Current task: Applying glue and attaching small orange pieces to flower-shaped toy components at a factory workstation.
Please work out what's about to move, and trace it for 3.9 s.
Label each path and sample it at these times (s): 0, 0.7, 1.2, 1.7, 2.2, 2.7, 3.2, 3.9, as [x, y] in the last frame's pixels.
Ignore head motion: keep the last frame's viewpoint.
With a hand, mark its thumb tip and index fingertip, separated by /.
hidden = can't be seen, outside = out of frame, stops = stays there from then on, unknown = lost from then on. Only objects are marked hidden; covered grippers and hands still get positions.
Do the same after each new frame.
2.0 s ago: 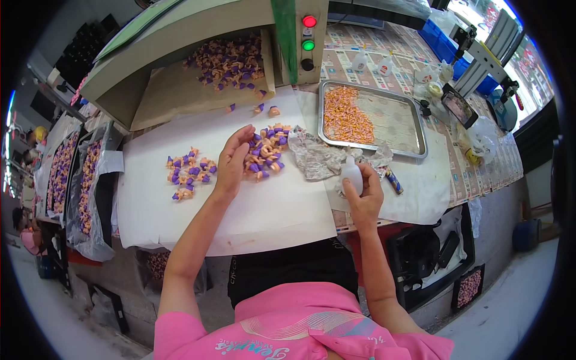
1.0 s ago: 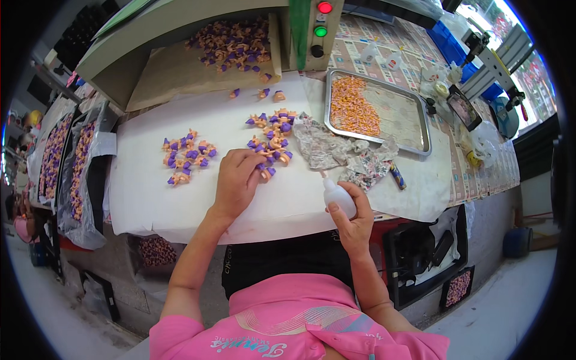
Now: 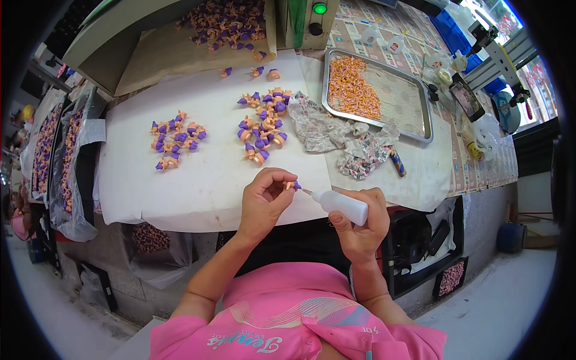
white squeeze glue bottle: [344, 207] [341, 205] [342, 206] [342, 204] [343, 169] [336, 153] stops
purple and peach toy figure: [292, 185] [291, 185] [293, 185] [295, 184] [313, 180] [316, 179] hidden hidden
right hand: [326, 213]/[344, 194] [322, 211]/[339, 189] [326, 209]/[342, 189] [331, 207]/[344, 188] [356, 166]/[370, 162] [366, 134]/[371, 130] [348, 115]/[344, 110] [354, 116]/[352, 112]

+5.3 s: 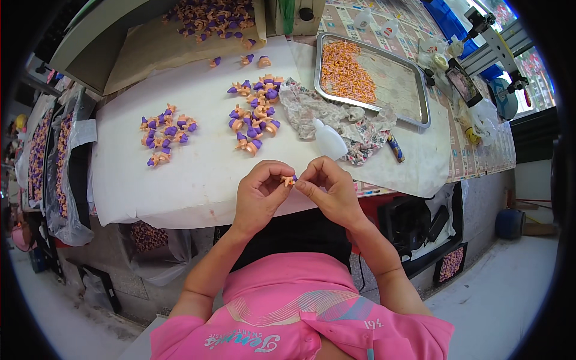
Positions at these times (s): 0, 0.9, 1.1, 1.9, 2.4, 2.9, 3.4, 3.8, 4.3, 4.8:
white squeeze glue bottle: [330, 141] [330, 141] [330, 141] [330, 141] [330, 141] [330, 141] [331, 140] [333, 140] [330, 171] [338, 188]
purple and peach toy figure: [289, 180] [293, 184] [292, 184] [288, 185] [290, 185] [229, 175] [192, 159] [176, 154] stops
purple and peach toy figure: [242, 142] [242, 142] [242, 142] [242, 142] [242, 142] [242, 142] [242, 142] [242, 142] [234, 150] [268, 173]
left hand: [291, 183]/[292, 173] [294, 187]/[295, 176] [291, 189]/[293, 177] [281, 192]/[283, 180] [287, 189]/[291, 178] [223, 178]/[224, 169] [184, 167]/[183, 159] [214, 153]/[212, 142] [237, 156]/[238, 145] [266, 180]/[266, 169]
right hand: [299, 185]/[306, 177] [302, 186]/[315, 180] [301, 187]/[313, 180] [291, 188]/[296, 176] [299, 188]/[303, 177] [321, 171]/[326, 164] [324, 146]/[337, 134] [327, 146]/[337, 131] [325, 176]/[331, 157] [320, 202]/[336, 179]

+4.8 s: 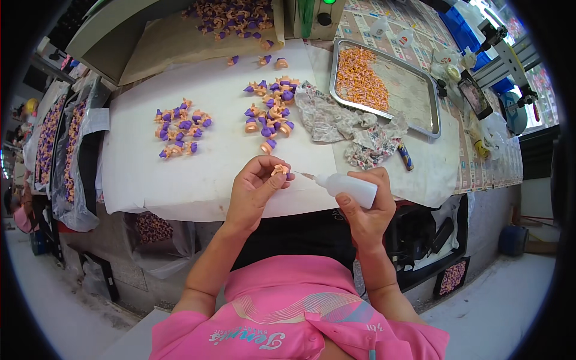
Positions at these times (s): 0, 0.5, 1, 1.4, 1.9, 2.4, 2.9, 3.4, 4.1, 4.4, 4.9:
white squeeze glue bottle: [350, 189] [344, 191] [345, 191] [346, 191] [353, 185] [345, 149] stops
purple and peach toy figure: [281, 171] [292, 174] [292, 174] [294, 173] [296, 172] [304, 168] [304, 170] [303, 173] [293, 176] [293, 178] [299, 180]

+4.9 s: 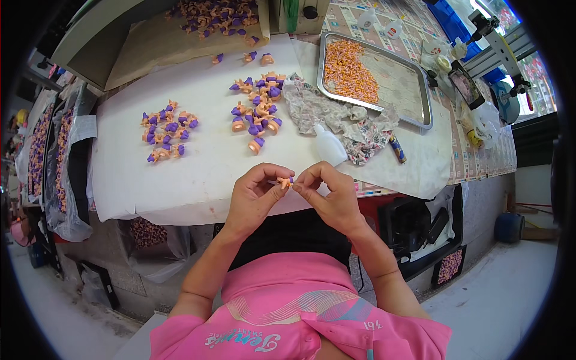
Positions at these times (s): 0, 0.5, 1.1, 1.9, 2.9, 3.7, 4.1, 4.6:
white squeeze glue bottle: [330, 147] [330, 147] [330, 147] [330, 147] [338, 164] [337, 190] stops
purple and peach toy figure: [285, 182] [287, 189] [286, 191] hidden [188, 140] stops
purple and peach toy figure: [256, 144] [256, 144] [256, 144] [256, 144] hidden [281, 175] stops
left hand: [288, 186]/[289, 173] [291, 192]/[292, 180] [288, 195]/[290, 185] [203, 158]/[203, 149] [268, 167]/[274, 157] [282, 178]/[285, 169] [282, 177]/[285, 169] unknown
right hand: [297, 187]/[305, 182] [298, 192]/[311, 189] [297, 193]/[309, 190] [329, 165]/[336, 160] [338, 173]/[349, 156] [325, 202]/[339, 180] stops

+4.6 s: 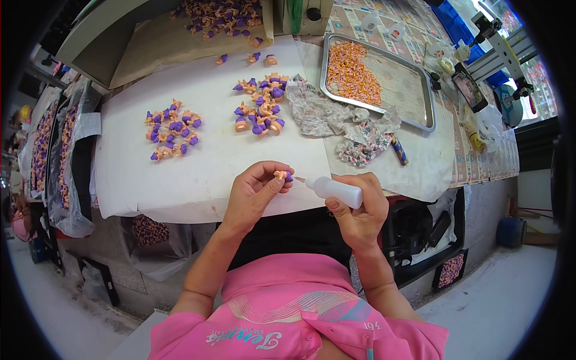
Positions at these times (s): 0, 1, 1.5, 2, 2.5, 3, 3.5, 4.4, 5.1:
white squeeze glue bottle: [338, 192] [335, 141] stops
purple and peach toy figure: [290, 173] [303, 169] [304, 174] [292, 174] [278, 174] [276, 178] [279, 180] [287, 184] [281, 183]
tiny orange piece: hidden hidden hidden hidden [286, 168] [282, 175] [285, 178] [294, 185] [287, 184]
right hand: [324, 200]/[339, 179] [353, 138]/[364, 133] [359, 77]/[361, 76] [356, 75]/[359, 73] [292, 171]/[292, 163] [285, 178]/[289, 171] [289, 180]/[296, 175] [298, 190]/[306, 171] [302, 189]/[306, 173]

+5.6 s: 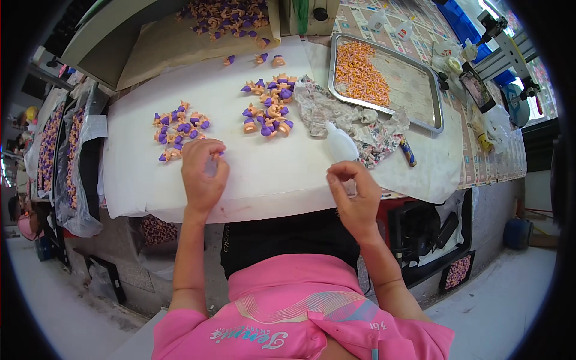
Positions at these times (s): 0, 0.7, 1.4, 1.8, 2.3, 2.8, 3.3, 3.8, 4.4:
white squeeze glue bottle: [341, 145] [340, 144] [347, 181] [337, 190] [334, 191] [337, 189] [350, 163] [356, 144] [358, 148]
purple and peach toy figure: [249, 170] [202, 150] stops
purple and peach toy figure: [249, 126] [248, 127] [281, 170] [282, 171] [284, 173] stops
left hand: [218, 160]/[221, 150] [245, 131]/[250, 117] [276, 174]/[280, 165] [278, 179]/[281, 168] [280, 180]/[283, 169] [283, 178]/[286, 167] [289, 175]/[292, 164] [300, 170]/[302, 161] [296, 174]/[297, 163]
right hand: [331, 178]/[336, 169] [336, 151]/[351, 138] [331, 189]/[343, 172] [318, 201]/[333, 185] [318, 200]/[331, 183] [323, 196]/[336, 181] [346, 167]/[362, 161] [366, 135]/[376, 127] [354, 79]/[353, 75]

